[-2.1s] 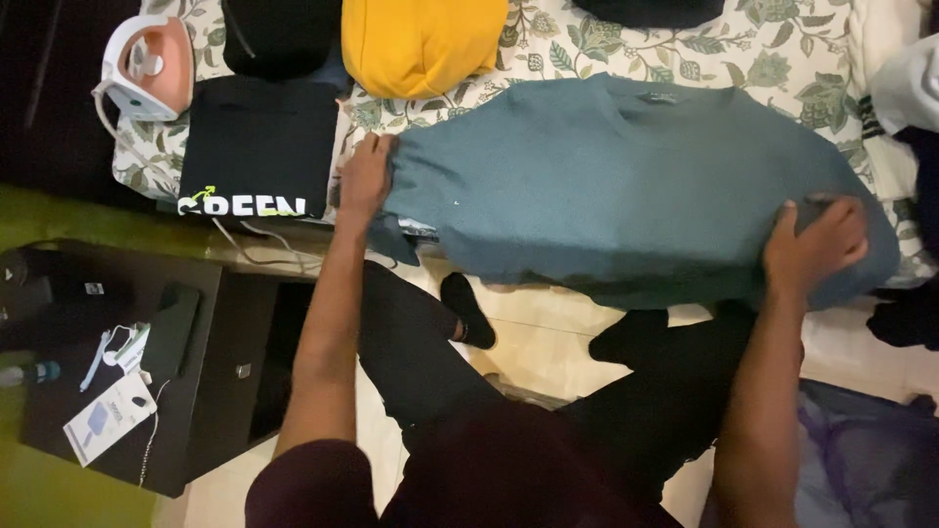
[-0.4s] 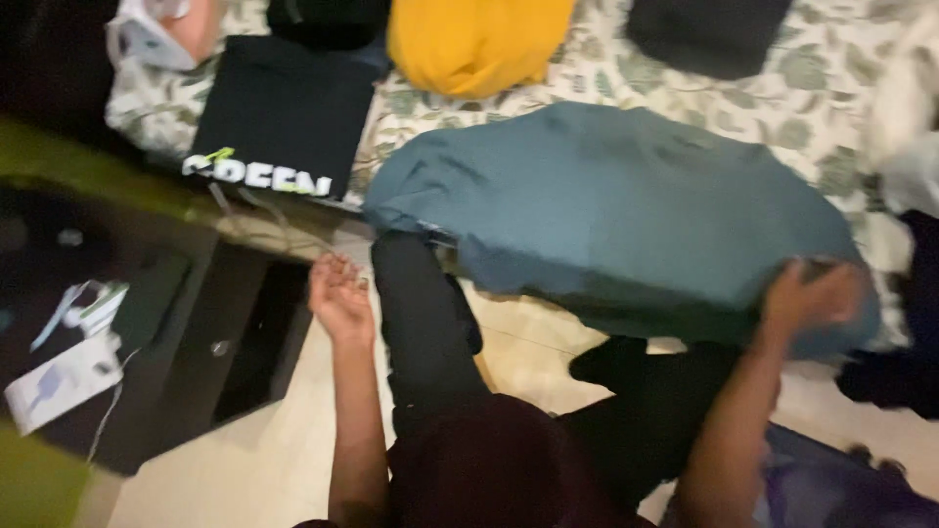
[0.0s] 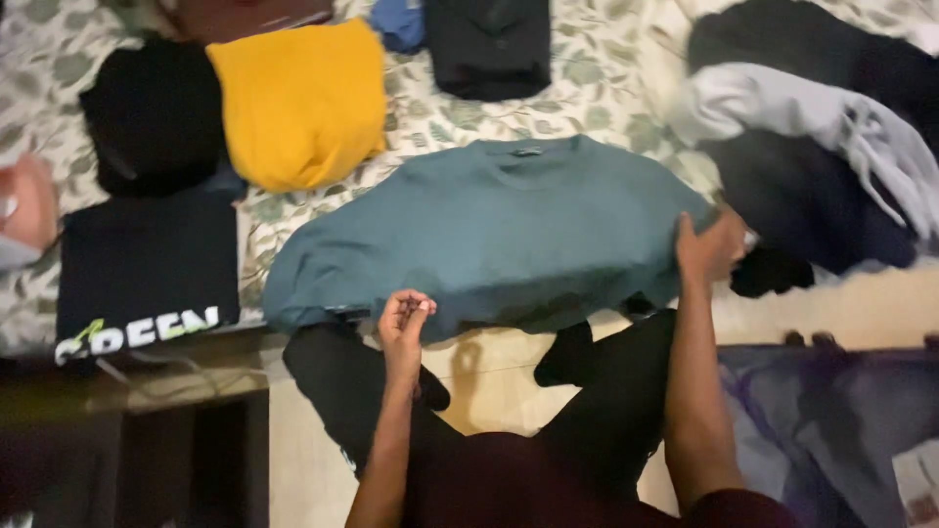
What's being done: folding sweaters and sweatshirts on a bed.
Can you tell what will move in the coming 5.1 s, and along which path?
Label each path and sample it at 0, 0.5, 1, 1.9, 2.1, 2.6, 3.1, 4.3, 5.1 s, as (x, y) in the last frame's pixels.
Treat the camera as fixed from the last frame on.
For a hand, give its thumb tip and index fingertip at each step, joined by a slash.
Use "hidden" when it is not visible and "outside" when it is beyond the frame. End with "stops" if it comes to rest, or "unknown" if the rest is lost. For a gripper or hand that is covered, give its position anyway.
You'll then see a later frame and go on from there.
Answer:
teal knit sweater: (506, 242) (444, 282) (453, 328) (526, 408) (564, 378) (466, 306) (443, 339) (549, 329) (514, 223)
left hand: (424, 304)/(421, 302) (481, 308)/(477, 294) (537, 421)/(531, 398) outside/(384, 499) (371, 466)/(394, 394) (280, 286)/(289, 259) (359, 311)/(370, 283) (305, 313)/(292, 311) (387, 193)/(390, 173)
right hand: (688, 221)/(720, 211) (445, 415)/(437, 349) (466, 258)/(461, 220) (704, 383)/(701, 312) (726, 306)/(760, 252) (742, 279)/(764, 292) (449, 403)/(465, 357) (830, 318)/(826, 321) (621, 156)/(634, 145)

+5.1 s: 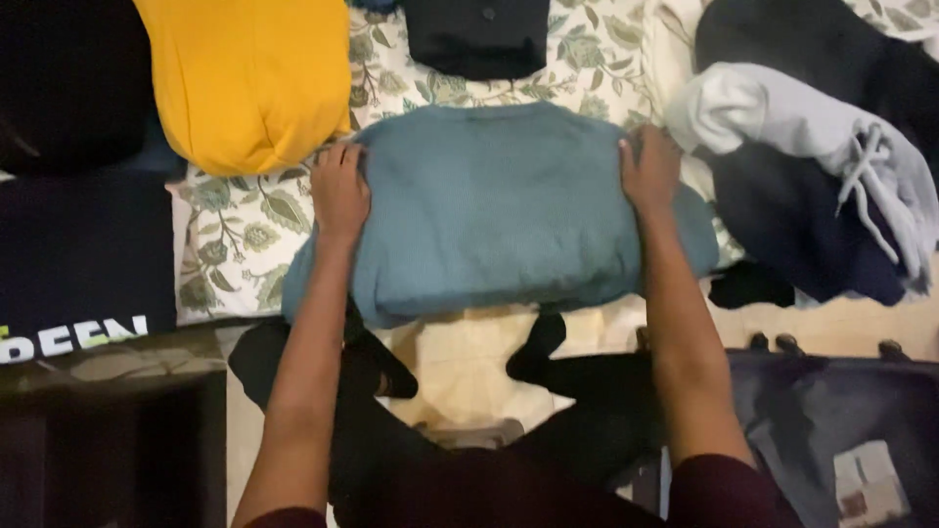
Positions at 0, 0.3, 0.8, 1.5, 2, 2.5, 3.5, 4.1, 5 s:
teal knit sweater: (499, 220) (499, 238) (502, 257) (501, 242) (481, 225) (478, 221) (473, 235) (464, 227) (478, 224)
left hand: (357, 180)/(361, 157) (346, 173)/(357, 165) (407, 220)/(408, 194) (446, 231)/(445, 197) (453, 223)/(448, 194) (593, 223)/(575, 186) (605, 189)/(586, 142) (585, 258)/(571, 240) (330, 262)/(280, 245)
right hand: (620, 150)/(636, 139) (629, 147)/(641, 140) (703, 276)/(718, 267) (702, 275)/(724, 274) (574, 320)/(581, 314) (621, 273)/(619, 277) (604, 298)/(627, 291) (604, 310)/(619, 294) (589, 330)/(612, 329)

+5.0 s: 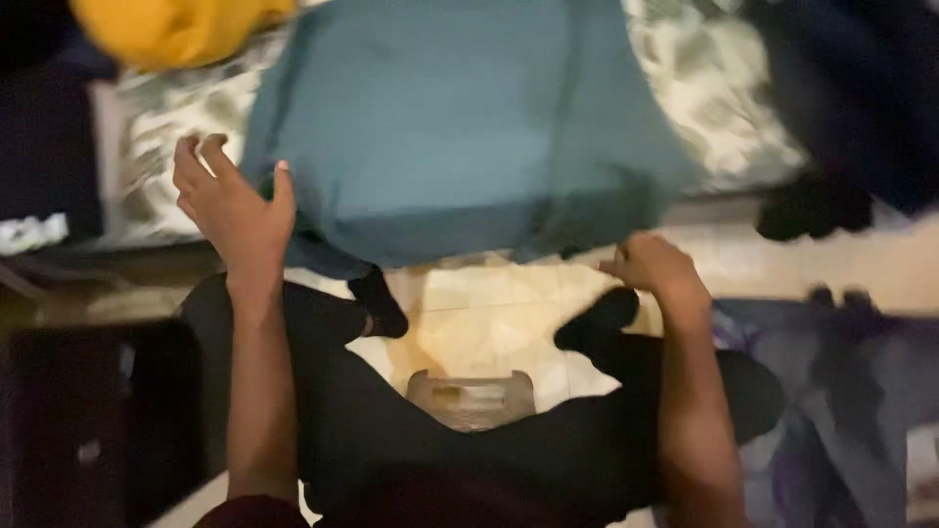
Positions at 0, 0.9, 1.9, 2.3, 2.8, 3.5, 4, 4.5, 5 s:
teal knit sweater: (462, 139) (486, 137) (525, 129) (520, 111) (541, 132) (529, 130) (547, 180) (532, 170) (534, 172)
left hand: (287, 179)/(229, 157) (261, 162)/(274, 172) (297, 217)/(283, 174) (304, 229)/(295, 172) (296, 219)/(293, 198) (333, 194)/(328, 162) (337, 202)/(333, 174) (331, 262)/(315, 257) (420, 276)/(416, 271)
right hand: (597, 272)/(627, 272) (373, 264)/(371, 225) (417, 209)/(442, 212) (441, 154)/(459, 141) (348, 6)/(367, 17) (430, 233)/(443, 237) (448, 296)/(463, 265) (454, 292)/(459, 272) (449, 289)/(462, 262)

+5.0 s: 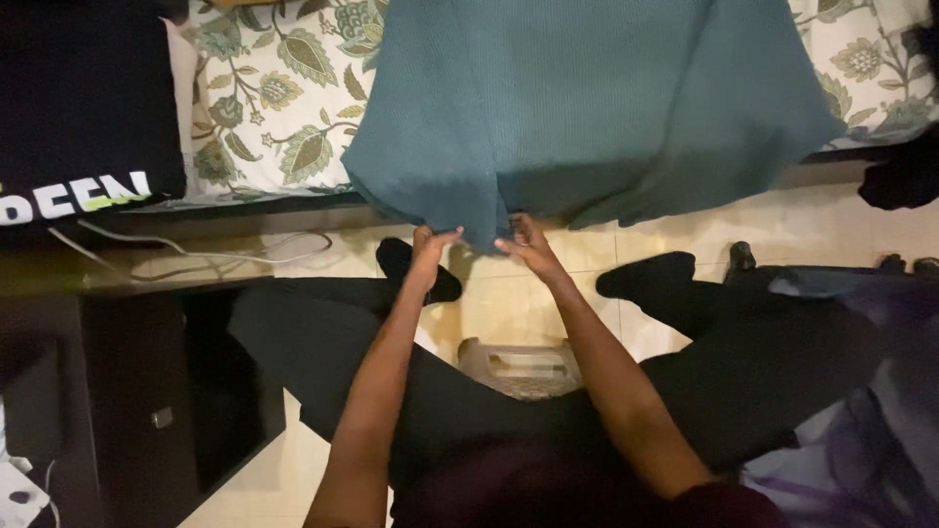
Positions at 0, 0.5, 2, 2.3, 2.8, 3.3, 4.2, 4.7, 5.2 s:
teal knit sweater: (587, 117) (590, 101) (576, 122) (568, 121) (582, 108) (586, 104) (587, 104) (580, 105) (570, 104)
left hand: (463, 232)/(456, 226) (469, 243)/(466, 220) (428, 198)/(420, 190) (427, 194)/(417, 198) (433, 199)/(421, 198) (424, 196)/(418, 196) (423, 197)/(415, 193) (411, 197)/(408, 195) (393, 184)/(386, 179)
right hand: (495, 246)/(507, 217) (492, 223)/(499, 217) (506, 196)/(509, 197) (484, 204)/(499, 190) (485, 200)/(495, 188) (483, 200)/(497, 193) (497, 185)/(515, 181) (493, 181)/(500, 168) (467, 164)/(490, 137)

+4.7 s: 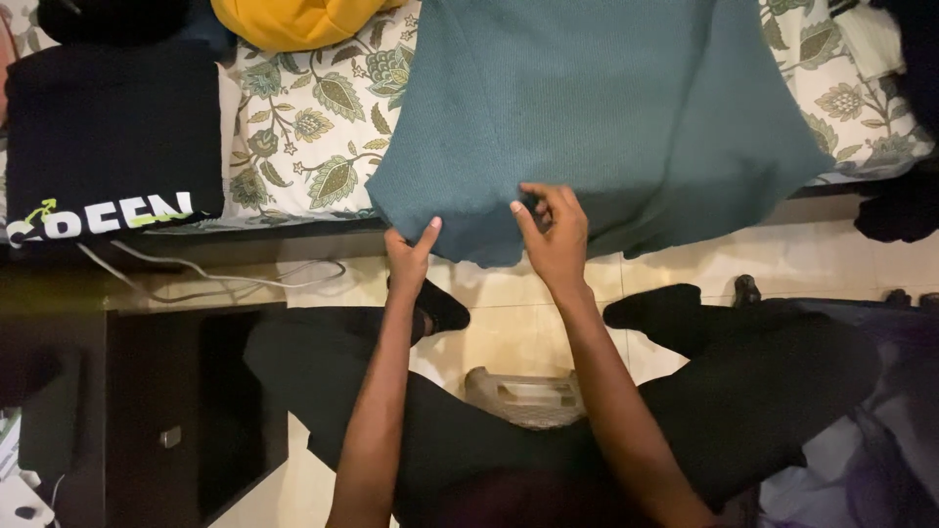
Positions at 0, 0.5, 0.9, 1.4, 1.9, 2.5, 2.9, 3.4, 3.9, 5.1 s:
teal knit sweater: (594, 139) (585, 139) (582, 128) (601, 127) (604, 118) (595, 149) (595, 149) (582, 162) (580, 159) (569, 180)
left hand: (437, 222)/(433, 222) (421, 210)/(414, 206) (413, 204)/(403, 196) (403, 198)/(404, 204) (397, 196)/(399, 189) (430, 252)/(418, 255) (474, 257)/(444, 232) (464, 255)/(449, 250) (464, 244)/(459, 246) (473, 285)/(444, 263)
right hand: (516, 207)/(524, 195) (494, 190)/(515, 166) (506, 157)/(526, 140) (491, 145)/(518, 122) (485, 105)/(510, 84) (586, 319)/(599, 306) (654, 252)/(702, 215) (673, 241)/(666, 240) (685, 222)/(663, 230) (671, 274)/(708, 241)

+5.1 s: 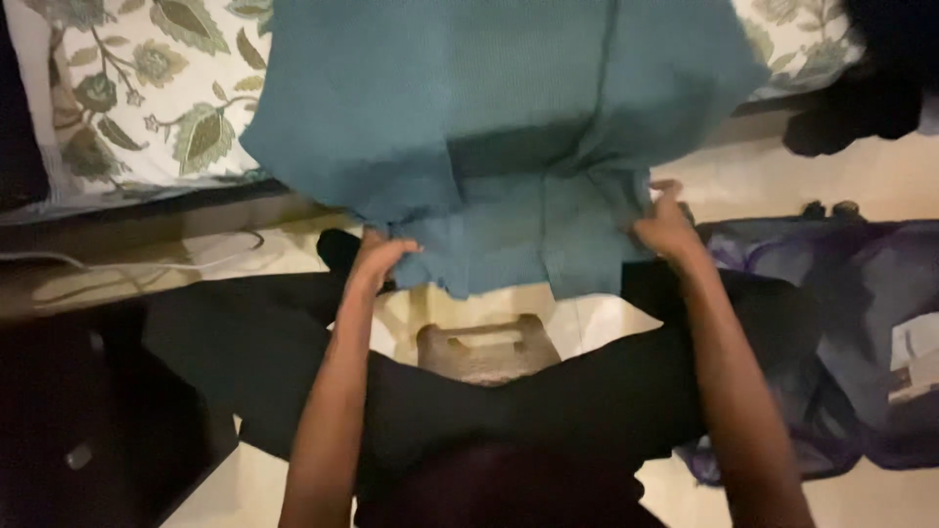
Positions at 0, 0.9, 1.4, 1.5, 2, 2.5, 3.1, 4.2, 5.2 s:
teal knit sweater: (514, 125) (526, 126) (518, 136) (519, 140) (533, 140) (528, 95) (532, 65) (520, 57) (523, 64)
left hand: (420, 247)/(387, 223) (341, 309)/(362, 251) (341, 323)/(365, 285) (350, 348)/(369, 312) (335, 302)/(332, 271) (317, 128)/(312, 134) (333, 80)/(289, 45) (349, 55)/outside (354, 11)/(345, 1)
right hand: (623, 223)/(660, 186) (727, 251)/(741, 212) (736, 252)/(739, 221) (745, 265)/(732, 226) (798, 256)/(781, 220) (726, 88)/(732, 76) (718, 34)/(755, 16) (718, 6)/outside (693, 13)/outside

